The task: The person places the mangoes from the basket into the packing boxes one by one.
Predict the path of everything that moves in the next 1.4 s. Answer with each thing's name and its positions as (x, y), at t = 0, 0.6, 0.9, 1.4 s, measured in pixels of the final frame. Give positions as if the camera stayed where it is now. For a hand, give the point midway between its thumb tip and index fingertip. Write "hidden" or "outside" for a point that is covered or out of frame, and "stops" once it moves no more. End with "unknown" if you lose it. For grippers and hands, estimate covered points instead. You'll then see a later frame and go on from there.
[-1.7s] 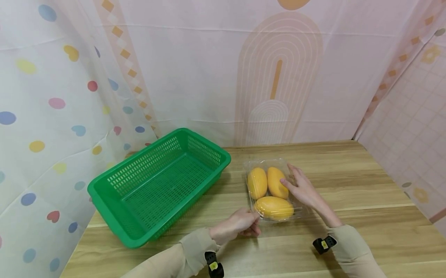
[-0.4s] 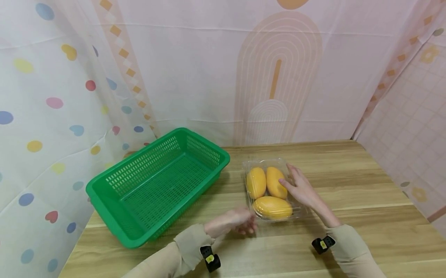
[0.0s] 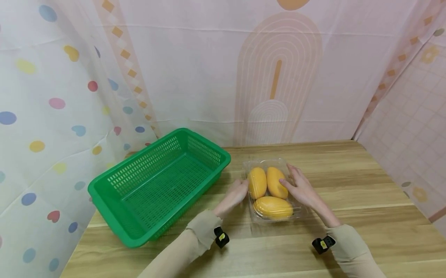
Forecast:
left hand: (237, 184) (234, 168) (234, 166) unknown

